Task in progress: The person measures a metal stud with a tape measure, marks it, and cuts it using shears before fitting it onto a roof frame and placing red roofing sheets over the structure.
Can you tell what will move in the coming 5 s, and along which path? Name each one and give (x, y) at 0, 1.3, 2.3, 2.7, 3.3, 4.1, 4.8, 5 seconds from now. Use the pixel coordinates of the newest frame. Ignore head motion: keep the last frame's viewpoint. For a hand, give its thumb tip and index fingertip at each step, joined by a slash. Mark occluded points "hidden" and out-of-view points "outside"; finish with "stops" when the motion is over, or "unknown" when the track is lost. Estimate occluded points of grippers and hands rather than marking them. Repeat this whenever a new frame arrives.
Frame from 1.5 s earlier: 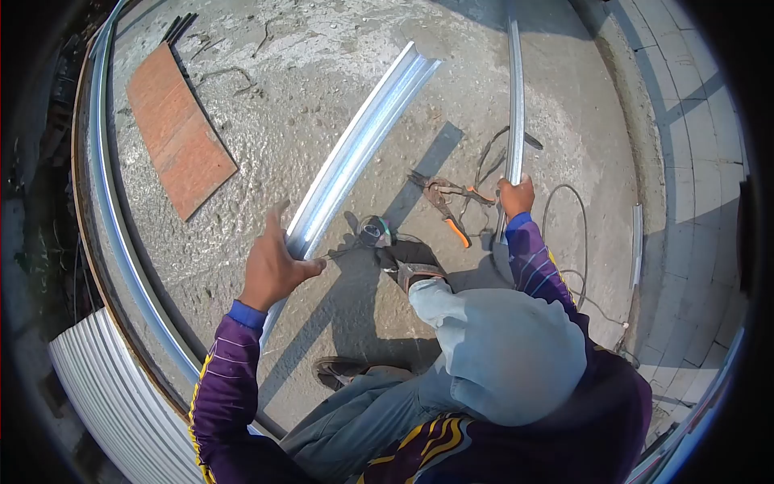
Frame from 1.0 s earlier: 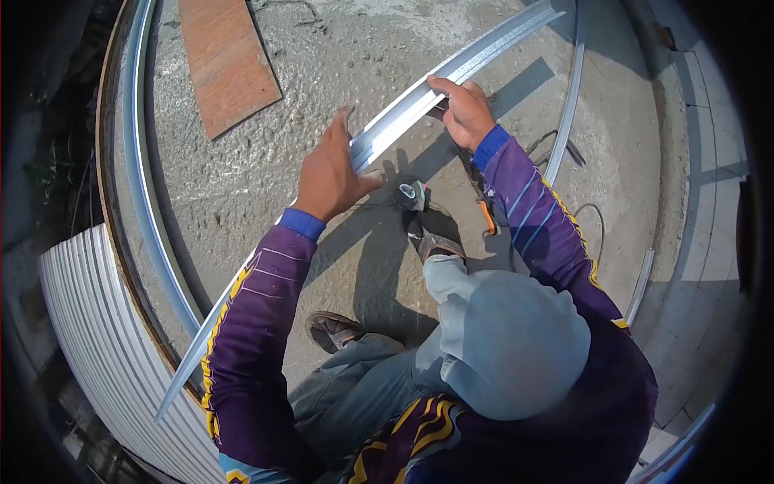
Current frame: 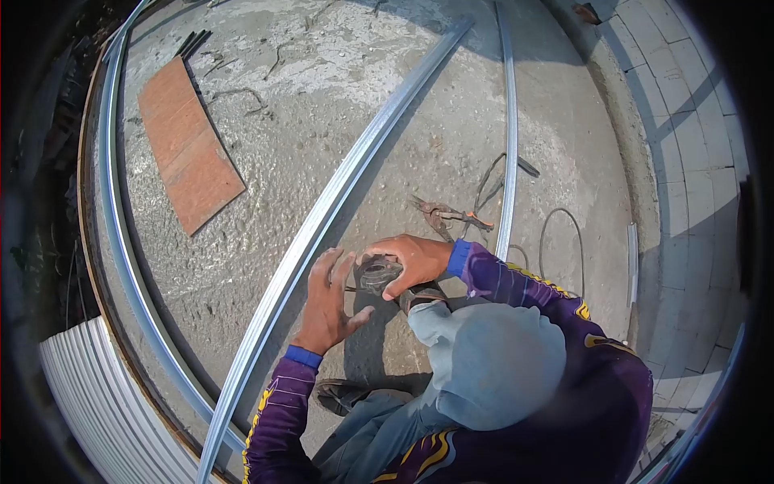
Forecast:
long silver metal stud: (324, 208) (324, 208) (324, 208) (324, 208) (324, 208) (324, 208) (253, 330) (255, 328)
tape measure with yellow blade: (379, 273) (323, 300) (238, 366) (261, 338) (260, 334) (259, 343) (268, 355) (279, 339)
left hand: (357, 304)/(345, 253) (331, 305)/(310, 284) (247, 365)/(237, 356) (271, 337)/(261, 327) (270, 334)/(260, 325) (262, 340)/(256, 335) (259, 342)/(248, 344) (258, 340)/(244, 345)
right hand: (387, 294)/(367, 259) (333, 293)/(333, 287) (419, 75)/(419, 80) (406, 86)/(406, 91) (335, 203)/(339, 187) (280, 296)/(292, 301) (280, 296)/(287, 298) (281, 296)/(286, 296)

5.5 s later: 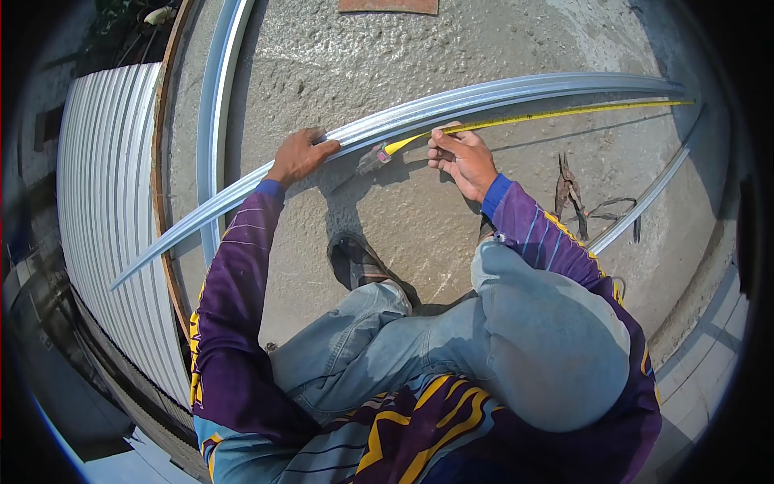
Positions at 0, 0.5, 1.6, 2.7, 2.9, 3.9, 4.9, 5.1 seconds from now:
long silver metal stud: (369, 129) (407, 82) (462, 83) (466, 84) (467, 85) (478, 98) stops
tape measure with yellow blade: (375, 157) (496, 157) stops
orange-handled metal shears: (568, 191) (576, 203) (528, 162) (525, 160) (526, 158) (528, 153) (541, 180) (540, 170)
left hand: (336, 147)/(323, 144) (371, 95)/(361, 107) (489, 78)/(476, 83) (467, 102)/(471, 66) (470, 99)/(468, 78) (468, 113)/(473, 79) (481, 116)/(478, 62) (481, 118)/(485, 70)
right hand: (440, 133)/(437, 134) (562, 216)/(592, 206) (522, 209)/(535, 165) (508, 190)/(519, 168) (507, 188)/(516, 160) (514, 185)/(522, 172) (530, 217)/(546, 179) (525, 211)/(540, 174)

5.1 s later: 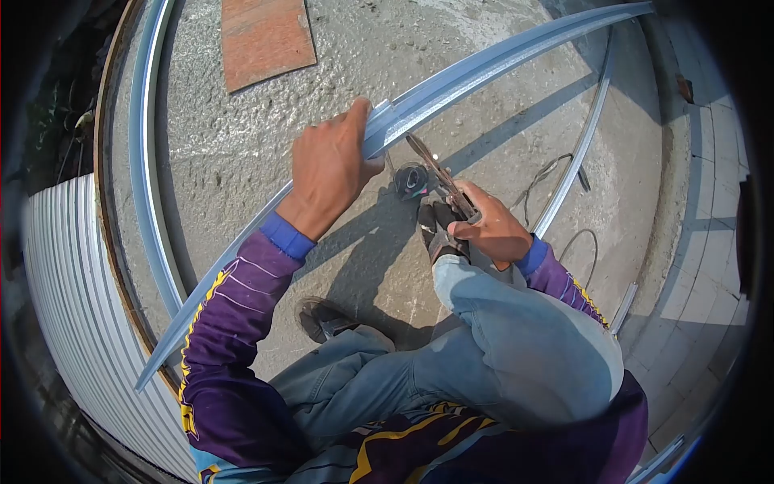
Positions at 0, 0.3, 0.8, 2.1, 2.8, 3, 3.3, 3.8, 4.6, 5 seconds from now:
long silver metal stud: (377, 128) (384, 133) (386, 131) (320, 168) (319, 177) (312, 182) (308, 173) (279, 193) (313, 197) (221, 278)
cut length of metal stud: hidden hidden hidden hidden hidden hidden hidden hidden (588, 147) (573, 131)
orange-handled metal shears: (447, 184) (445, 181) (441, 178) (428, 164) (421, 181) (423, 181) (417, 173) (467, 189) stops
left hand: (375, 158)/(362, 111) (376, 161)/(368, 114) (373, 153)/(370, 116) (375, 144)/(364, 94) (375, 158)/(367, 116) (384, 156)/(376, 118) (383, 147)/(377, 118) (370, 162)/(359, 109) (416, 167)/(404, 108) (428, 170)/(404, 88)
right hand: (447, 228)/(456, 181) (449, 223)/(453, 180) (446, 212)/(450, 194) (423, 194)/(424, 183) (415, 206)/(422, 179) (412, 205)/(420, 181) (412, 202)/(418, 189) (467, 171)/(491, 139) (547, 179)/(576, 180) (460, 108)/(440, 110)

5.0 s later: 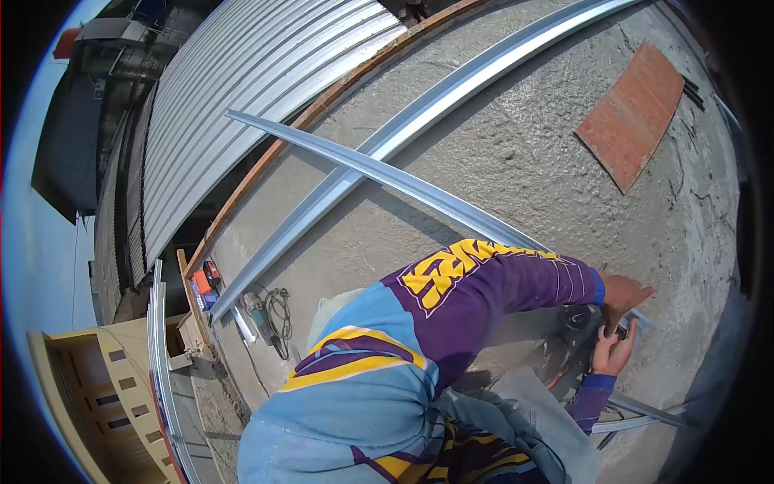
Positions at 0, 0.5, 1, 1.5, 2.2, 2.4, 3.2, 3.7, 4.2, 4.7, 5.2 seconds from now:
long silver metal stud: (447, 203) (587, 250) (625, 286) (644, 301) stops
tape measure with yellow blade: (577, 318) (577, 318) (598, 342) (584, 322) (514, 235) (493, 225) (446, 203) (414, 201) (458, 212) (518, 247) (507, 252)
left hand: (600, 328)/(642, 278) (557, 250)/(574, 228) (583, 294)/(616, 280) (578, 331)/(603, 299) (489, 229)/(483, 225) (463, 216)/(458, 211) (440, 204)/(435, 198) (423, 206)/(417, 196) (442, 213)/(440, 208) (490, 239)/(484, 232) (475, 241)/(468, 235)
right hand: (639, 321)/(631, 308) (614, 327)/(630, 317) (604, 333)/(606, 323) (591, 323)/(591, 328) (674, 302)/(671, 301) (684, 307)/(681, 308) (637, 284)/(653, 276) (588, 264)/(586, 247) (645, 301)/(650, 286) (676, 312)/(671, 309) (687, 320)/(683, 316)

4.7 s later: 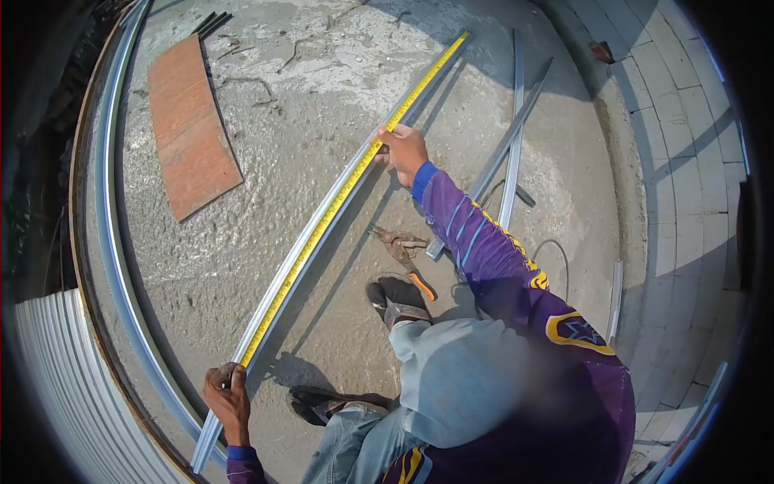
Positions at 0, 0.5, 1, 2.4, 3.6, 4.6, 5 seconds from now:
long silver metal stud: (317, 220) (317, 220) (317, 220) (317, 220) (275, 302) (281, 265) (300, 234)
tape measure with yellow blade: (230, 375) (235, 384) (232, 379) (246, 372) (296, 370) stops
orange-handled metal shears: (403, 252) (403, 252) (403, 252) (403, 252) (403, 252) (409, 247) (367, 272)
left hand: (239, 370)/(234, 370) (242, 379)/(238, 381) (239, 377)/(235, 378) (244, 375)/(239, 373) (263, 330)/(259, 341) (262, 276)/(272, 284) (286, 243)/(292, 254)
right hand: (381, 126)/(380, 129) (407, 99)/(402, 102) (404, 102)/(399, 106) (252, 341)/(265, 325) (270, 311)/(256, 285) (422, 275)/(419, 235) (384, 302)/(377, 277)

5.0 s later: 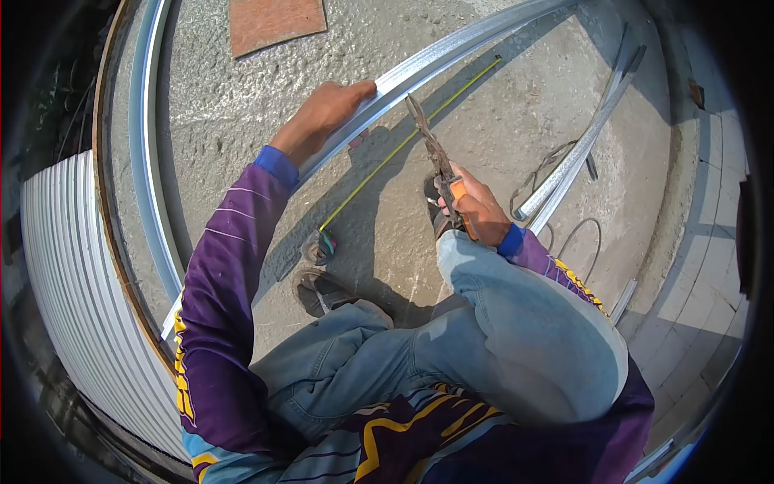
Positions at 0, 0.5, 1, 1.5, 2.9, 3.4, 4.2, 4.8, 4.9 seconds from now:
long silver metal stud: (375, 99) (378, 104) (379, 106) (376, 111) (388, 124) (390, 129) (372, 124) (362, 121) (360, 120)
orange-handled metal shears: (439, 160) (432, 167) (430, 166) (431, 162) (435, 155) (438, 161) (445, 178) (432, 173) (432, 173)
left hand: (372, 92)/(369, 110) (374, 95)/(373, 110) (379, 96)/(375, 116) (353, 152)/(344, 121) (366, 167)/(352, 118) (370, 133)/(385, 127) (369, 155)/(344, 118) (361, 146)/(340, 128) (363, 146)/(342, 128)
right hand: (454, 194)/(447, 170) (441, 203)/(440, 159) (440, 199)/(438, 162) (440, 199)/(439, 178) (437, 183)/(444, 175) (448, 192)/(441, 166) (459, 217)/(449, 177) (448, 209)/(439, 175) (446, 210)/(438, 176)

